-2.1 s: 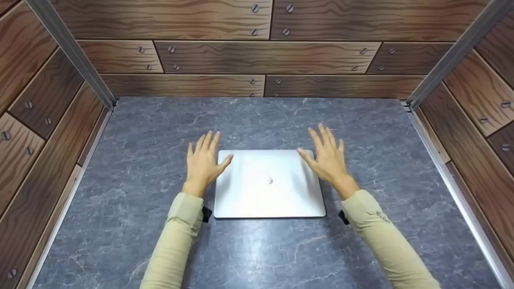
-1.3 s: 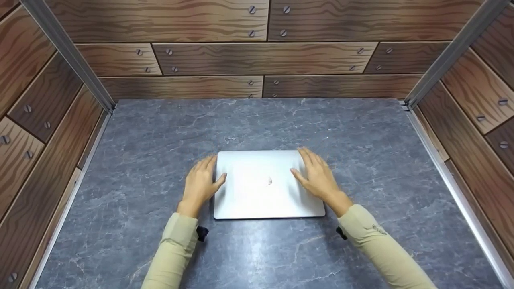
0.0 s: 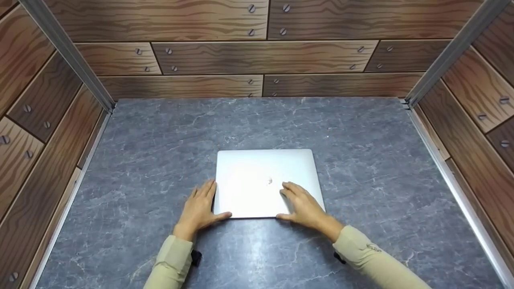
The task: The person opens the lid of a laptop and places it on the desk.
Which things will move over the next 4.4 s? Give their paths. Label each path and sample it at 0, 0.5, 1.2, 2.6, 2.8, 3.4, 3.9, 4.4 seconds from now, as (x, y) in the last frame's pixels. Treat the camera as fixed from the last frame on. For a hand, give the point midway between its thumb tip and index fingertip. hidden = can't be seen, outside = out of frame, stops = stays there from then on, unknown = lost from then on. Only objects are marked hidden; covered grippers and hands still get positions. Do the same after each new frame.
right hand: (285, 205) (286, 207) (287, 206) (288, 206) (288, 204) (291, 183) (294, 172) (296, 172)

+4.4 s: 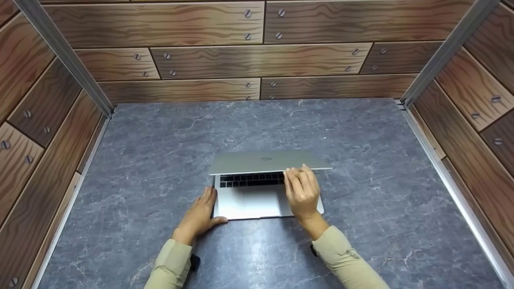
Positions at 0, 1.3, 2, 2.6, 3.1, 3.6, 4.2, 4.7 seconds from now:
right hand: (293, 173) (295, 188) (291, 200) (290, 189) (290, 183) (289, 174) (289, 163) (287, 152)

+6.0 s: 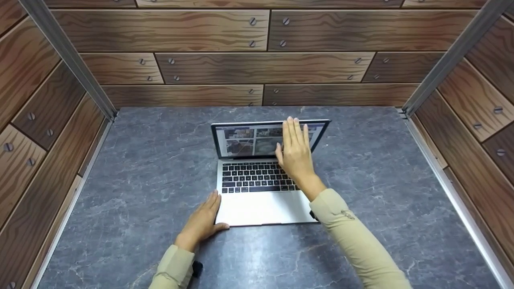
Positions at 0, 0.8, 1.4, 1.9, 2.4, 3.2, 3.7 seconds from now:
silver laptop: (270, 173) (269, 169) (269, 167) stops
right hand: (289, 137) (286, 131) (285, 125) (283, 122) stops

